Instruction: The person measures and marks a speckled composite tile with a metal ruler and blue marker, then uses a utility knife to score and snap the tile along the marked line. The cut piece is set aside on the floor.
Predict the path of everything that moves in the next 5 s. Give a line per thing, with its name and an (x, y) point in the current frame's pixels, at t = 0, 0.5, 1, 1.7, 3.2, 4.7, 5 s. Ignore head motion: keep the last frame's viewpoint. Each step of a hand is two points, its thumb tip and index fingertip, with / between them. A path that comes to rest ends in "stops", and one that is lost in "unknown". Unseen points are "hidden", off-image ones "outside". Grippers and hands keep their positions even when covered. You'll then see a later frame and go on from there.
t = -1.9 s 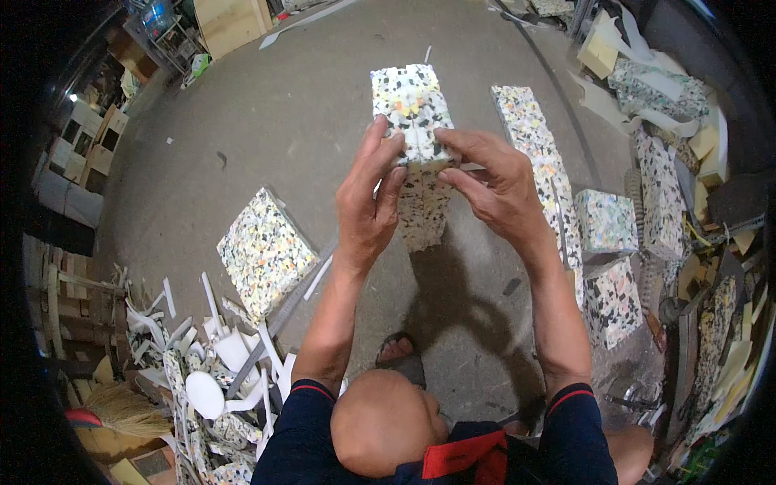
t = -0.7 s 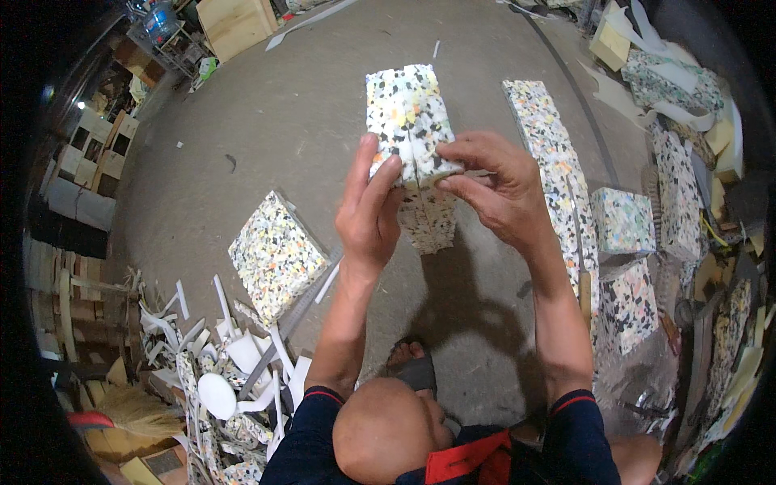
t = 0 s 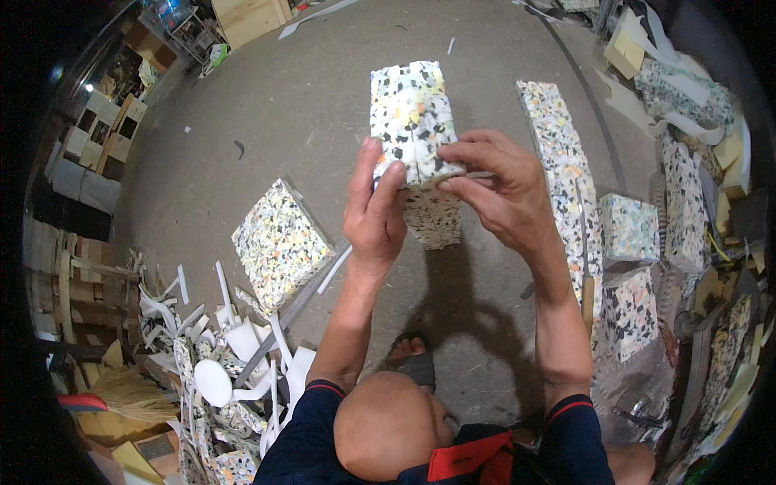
speckled two-layer foam block: (416, 139) (419, 140) (439, 158) (427, 159) (441, 216) (460, 244) (458, 238)
left hand: (393, 182)/(398, 163) (414, 198)/(415, 176) (419, 153)/(401, 179) (385, 157)/(399, 175) (411, 163)/(401, 201) (440, 190)/(435, 201) (441, 185)/(422, 172)
right hand: (448, 182)/(447, 153) (455, 198)/(451, 161) (474, 263)/(467, 144) (446, 261)/(452, 151) (462, 250)/(471, 165) (465, 198)/(472, 191) (468, 186)/(475, 182)

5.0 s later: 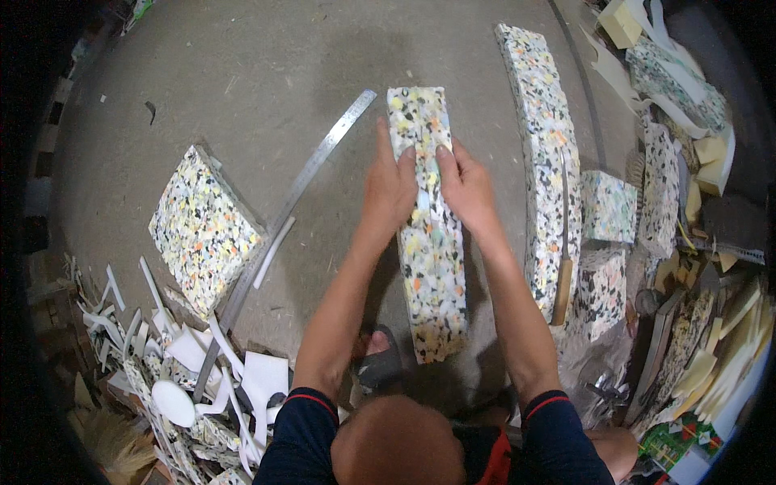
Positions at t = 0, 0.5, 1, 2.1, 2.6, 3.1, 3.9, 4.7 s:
speckled two-layer foam block: (428, 218) (428, 227) (422, 257) (421, 257) (423, 258) (430, 264) (424, 264) (425, 242)
left hand: (409, 150)/(379, 128) (405, 156)/(388, 125) (408, 249)/(383, 208) (416, 318)/(409, 282) (412, 317)/(405, 282) (427, 312)/(419, 278) (419, 313)/(411, 277) unknown
right hand: (444, 152)/(448, 143) (454, 155)/(446, 152) (444, 272)/(453, 243) (457, 314)/(457, 308) (464, 307)/(463, 312) (456, 318)/(466, 318) (451, 325)/(465, 321) (451, 283)/(459, 243)

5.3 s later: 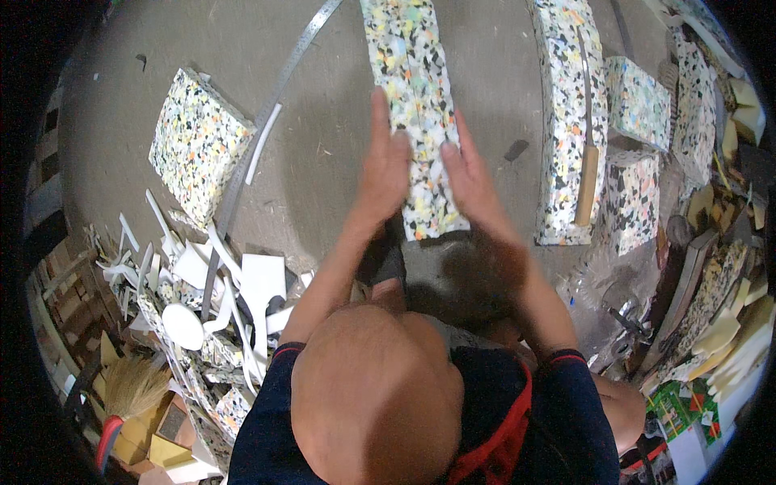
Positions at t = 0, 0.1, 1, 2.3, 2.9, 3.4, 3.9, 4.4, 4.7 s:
speckled two-layer foam block: (415, 107) (417, 109) (385, 48) outside outside outside outside outside outside
left hand: (396, 127)/(373, 95) (387, 161)/(366, 120) outside (460, 135)/outside (499, 122)/(526, 14) (456, 165)/outside (430, 146)/outside (418, 228)/(403, 19) outside
right hand: (445, 147)/(457, 112) (449, 135)/(454, 107) outside (531, 141)/(565, 20) (564, 115)/(588, 62) (511, 107)/(554, 38) (502, 121)/(545, 35) (484, 151)/(520, 35) outside

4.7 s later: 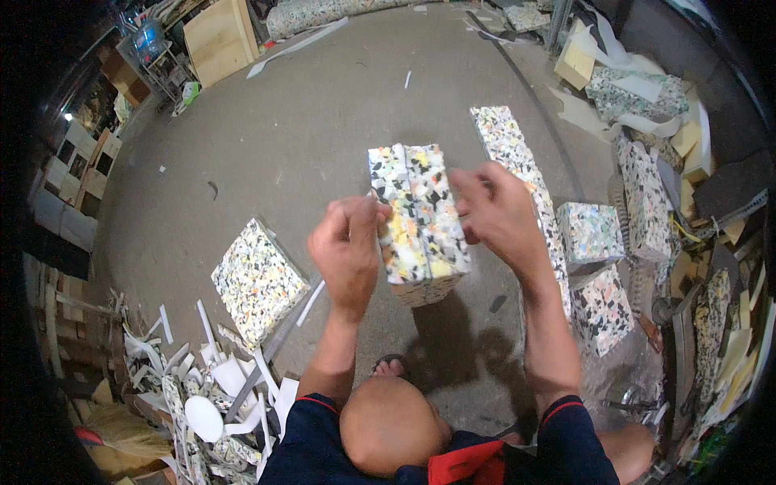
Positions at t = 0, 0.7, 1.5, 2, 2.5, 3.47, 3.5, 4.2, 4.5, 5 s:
speckled two-layer foam block: (418, 221) (429, 242) (433, 241) (434, 243) (434, 245) (429, 247) (429, 249) (415, 240) (420, 242) (425, 228)
left hand: (368, 206)/(373, 204) (386, 189)/(382, 184) (388, 193)/(386, 179) (391, 190)/(392, 179) (390, 191)/(391, 172) (382, 188)/(374, 164) (383, 189)/(373, 164) (391, 233)/(373, 185) (397, 238)/(375, 186) (376, 234)/(353, 186)
right hand: (451, 183)/(457, 198) (439, 178)/(432, 177) (454, 173)/(442, 171) (441, 174)/(433, 169) (443, 176)/(438, 171) (470, 215)/(450, 190) (468, 223)/(450, 194) (446, 228)/(433, 196) (453, 230)/(435, 197) (482, 186)/(417, 179)

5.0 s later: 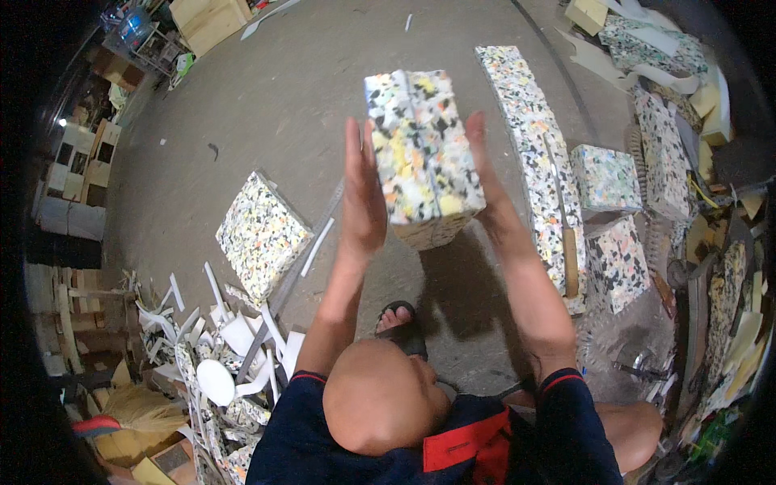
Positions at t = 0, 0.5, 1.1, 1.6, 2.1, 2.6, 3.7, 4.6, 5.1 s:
speckled two-layer foam block: (422, 158) (401, 187) (415, 213) (413, 225) (411, 234) (401, 240) (418, 230) (402, 216) (404, 198)
left hand: (363, 163)/(342, 120) (332, 88)/(388, 88) (379, 217)/(392, 209) (391, 217)/(399, 207) (346, 268)/(357, 277) (309, 284)/(308, 272) (284, 277)/(298, 249) (299, 245)/(321, 231) (303, 237)/(329, 225)
right hand: (483, 110)/(413, 109) (441, 60)/(380, 82) (457, 171)/(451, 175) (419, 214)/(431, 193) (461, 168)/(498, 160) (509, 177)/(504, 183) (524, 209)/(524, 188) (485, 201)/(478, 164) (523, 152)/(471, 148)

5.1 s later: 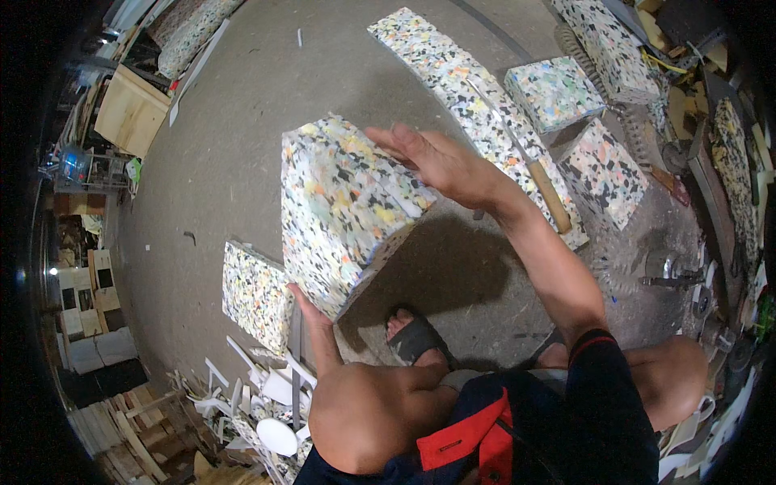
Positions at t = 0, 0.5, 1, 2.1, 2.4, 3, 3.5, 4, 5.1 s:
speckled two-layer foam block: (347, 212) (360, 212) (322, 222) (335, 229) (362, 198) (352, 194) (387, 250) (361, 261) (395, 242)
left hand: (287, 282)/(309, 260) (315, 265)/(294, 268) (319, 213)/(296, 181) (317, 170)/(297, 139) (315, 240)/(306, 228) (315, 252)/(282, 241) (314, 284)/(318, 278) (346, 252)/(317, 263) (336, 261)/(312, 280)
right hand: (393, 128)/(368, 142) (400, 122)/(385, 139) (353, 192)/(340, 167) (355, 170)/(357, 146) (423, 112)/(431, 126) (416, 140)/(420, 100) (436, 176)/(462, 153) (366, 250)/(362, 212) (396, 190)/(396, 152)

